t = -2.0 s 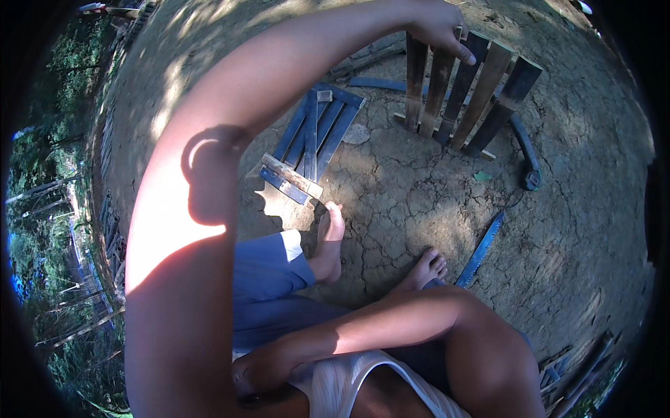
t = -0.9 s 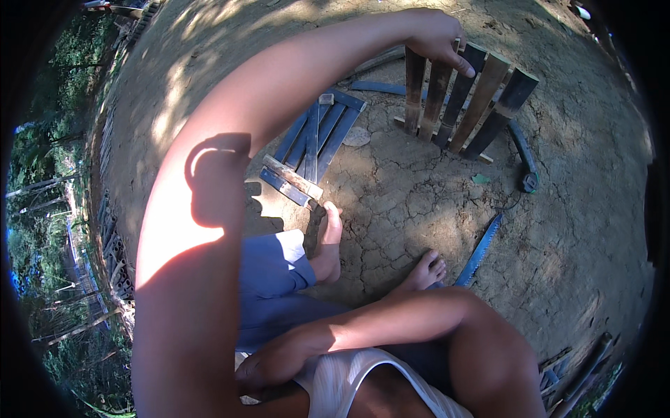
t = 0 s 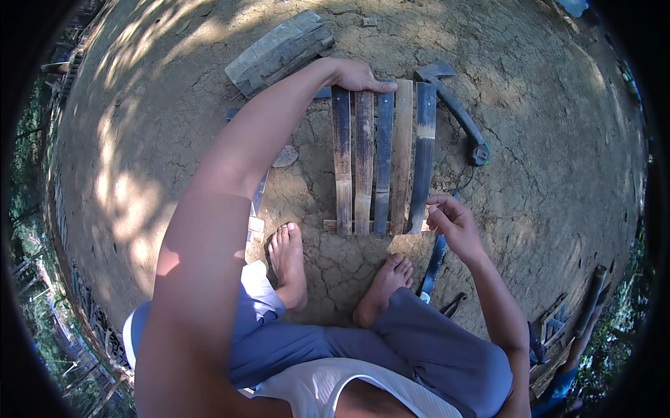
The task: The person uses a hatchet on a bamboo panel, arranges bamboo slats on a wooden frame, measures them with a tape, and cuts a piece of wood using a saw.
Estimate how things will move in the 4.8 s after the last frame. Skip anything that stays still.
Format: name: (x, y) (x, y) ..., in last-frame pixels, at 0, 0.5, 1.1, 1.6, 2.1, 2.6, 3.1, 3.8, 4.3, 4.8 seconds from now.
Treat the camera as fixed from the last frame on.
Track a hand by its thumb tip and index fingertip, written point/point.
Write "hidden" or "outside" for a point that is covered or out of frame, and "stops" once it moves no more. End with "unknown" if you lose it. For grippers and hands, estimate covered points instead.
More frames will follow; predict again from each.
five-slat bamboo panel: (383, 159) (353, 132) stops
dark bamboo panel with diagonal brace: (256, 199) (256, 199) (247, 171) (223, 178) (218, 171) stops
long dark bamboo slat: (319, 94) (319, 94) (319, 94) (319, 94) (319, 94) (289, 56) (297, 114) (329, 195) (334, 195) (344, 195)
left hand: (391, 94)/(363, 91) (248, 141)/(245, 127) (219, 215)/(227, 217) (220, 230)/(226, 225) (273, 145)/(266, 144) (297, 91)/(296, 78) (302, 159)/(304, 140) (314, 192)/(306, 185) (312, 193)/(312, 192) (312, 196)/(313, 189)
right hand: (427, 210)/(424, 205) (409, 229)/(407, 217) (402, 217)/(396, 204) (399, 222)/(393, 212) (419, 188)/(429, 166) (426, 180)/(422, 180) (447, 153)/(447, 143) (404, 210)/(399, 188) (401, 209)/(397, 188) (410, 211)/(406, 191)

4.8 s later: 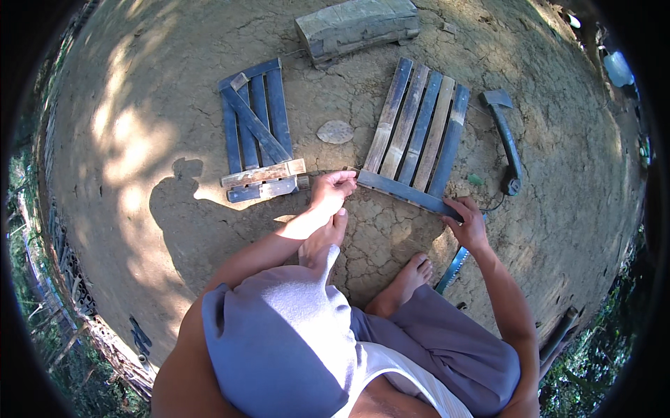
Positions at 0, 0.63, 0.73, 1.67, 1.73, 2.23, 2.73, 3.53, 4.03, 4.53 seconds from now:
left hand: (353, 181)/(354, 173) (360, 180)/(354, 176) (359, 180)/(354, 176) (351, 178)/(348, 176) (351, 179)/(348, 176) (352, 179)/(349, 176) (352, 180)/(346, 176) (434, 180)/(437, 154) (354, 174)/(344, 170) (355, 184)/(346, 179)
right hand: (445, 220)/(447, 201) (445, 222)/(446, 204) (445, 221)/(447, 203) (439, 219)/(443, 203) (439, 219)/(443, 203) (435, 217)/(441, 202) (435, 217)/(440, 202) (430, 217)/(433, 205) (434, 217)/(438, 204) (436, 221)/(440, 205)

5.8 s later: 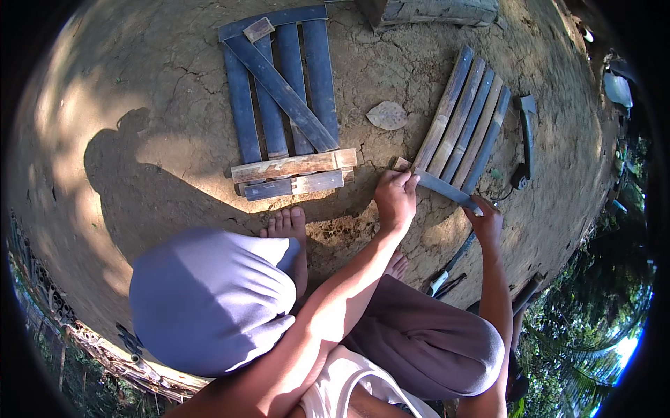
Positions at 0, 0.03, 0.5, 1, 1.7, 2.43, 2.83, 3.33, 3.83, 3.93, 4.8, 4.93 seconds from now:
hand saw with white and black handle: (449, 266) (449, 266) (449, 266) (449, 266) (449, 266) (440, 295) (422, 246) (425, 247) (427, 240) (426, 248) (437, 229) (435, 233)
left hand: (416, 176)/(409, 170) (416, 175)/(408, 169) (400, 166)/(390, 162) (429, 168)/(432, 149) (462, 163)/(465, 137) (465, 157)/(466, 131) (472, 167)/(467, 134) unknown
right hand: (468, 208)/(474, 196) (468, 209)/(475, 196) (461, 204)/(470, 191) (453, 202)/(460, 189) (462, 233)/(483, 224) (411, 303)/(428, 298) (407, 274)/(415, 262) (412, 274)/(418, 264) (414, 267)/(418, 259) (414, 271)/(418, 264) (422, 257)/(424, 249) (421, 259)/(424, 252)

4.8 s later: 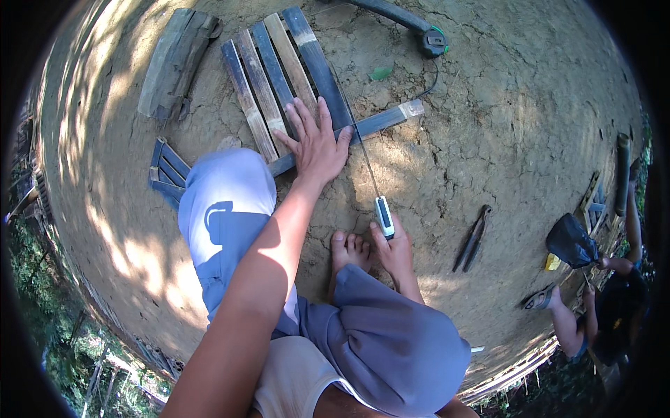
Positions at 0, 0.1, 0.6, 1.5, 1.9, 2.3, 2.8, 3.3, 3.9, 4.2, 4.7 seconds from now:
long dark bamboo slat: (349, 135) (347, 135) (344, 137) (342, 136) (342, 135) (343, 134) (342, 141) (298, 137) (158, 105) stops
hand saw with white and black handle: (376, 186) (381, 191) (459, 212) (463, 216) (463, 216) (463, 216) (463, 216) (463, 216) (543, 230) (214, 95) (197, 123)
left hand: (347, 128)/(316, 99) (347, 130)/(313, 100) (273, 166)/(261, 161) (271, 165)/(272, 165) (270, 164)/(272, 166) (271, 164)/(272, 165) (313, 145)/(300, 125) (308, 131)/(298, 139) (156, 102)/(161, 115) stops
right hand: (373, 227)/(381, 215) (377, 230)/(386, 218) (433, 249)/(462, 240) (369, 139)/(362, 121) (369, 138)/(361, 120) (370, 138)/(363, 121) (367, 146)/(360, 128) (407, 179)/(427, 154) (463, 234)/(483, 216) (246, 161)/(255, 131) (212, 166)/(220, 146)

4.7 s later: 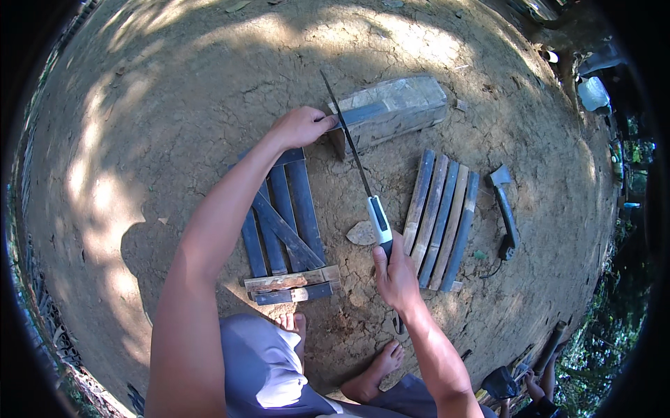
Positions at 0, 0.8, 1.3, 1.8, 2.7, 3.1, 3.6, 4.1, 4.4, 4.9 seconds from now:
long dark bamboo slat: (330, 122) (329, 127) (329, 123) (326, 125) (328, 130) (327, 132) (332, 128) (330, 146) (368, 93) (410, 92)
hand saw with white and black handle: (366, 186) (368, 197) (371, 207) (374, 206) (377, 205) (379, 213) (361, 134) (366, 183) (405, 122) (465, 126)
left hand: (337, 119)/(318, 131) (336, 123)/(319, 139) (334, 120)/(316, 131) (324, 138)/(311, 126) (314, 128)/(310, 128) (310, 127)/(307, 127) (322, 130)/(319, 128) (326, 143)/(322, 141) (379, 104)/(367, 91) (426, 99)/(414, 83)
right hand: (377, 249)/(386, 234) (378, 252)/(386, 241) (382, 266)/(391, 253) (379, 264)/(391, 250) (380, 250)/(390, 238) (379, 254)/(391, 241) (379, 207)/(388, 200) (373, 237)/(382, 231) (409, 184)/(416, 184) (472, 178)/(472, 183)

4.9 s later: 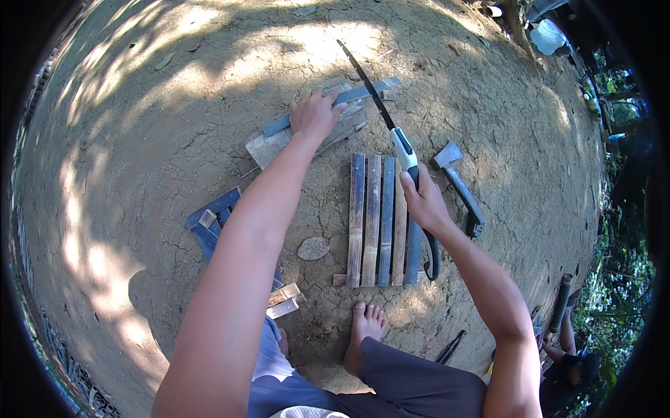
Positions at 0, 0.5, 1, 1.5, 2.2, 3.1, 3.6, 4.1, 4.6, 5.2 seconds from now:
long dark bamboo slat: (330, 102) (333, 104) (343, 108) (346, 110) (343, 109) stops
hand saw with white and black handle: (389, 121) (378, 129) (388, 132) (376, 122) (407, 173) (361, 103) (416, 177) (367, 110) (405, 162) (374, 123)
left hand: (346, 106)/(334, 92) (346, 105)/(334, 93) (332, 91)/(322, 92) (333, 91)/(328, 108) stops
right hand: (403, 175)/(409, 178) (397, 175)/(400, 172) (404, 176)/(408, 174) (398, 163)/(404, 162) (423, 211)/(427, 206) (397, 159)/(403, 153) (418, 195)/(422, 184) (400, 167)/(406, 160) (411, 186)/(417, 180) (401, 176)/(407, 171)

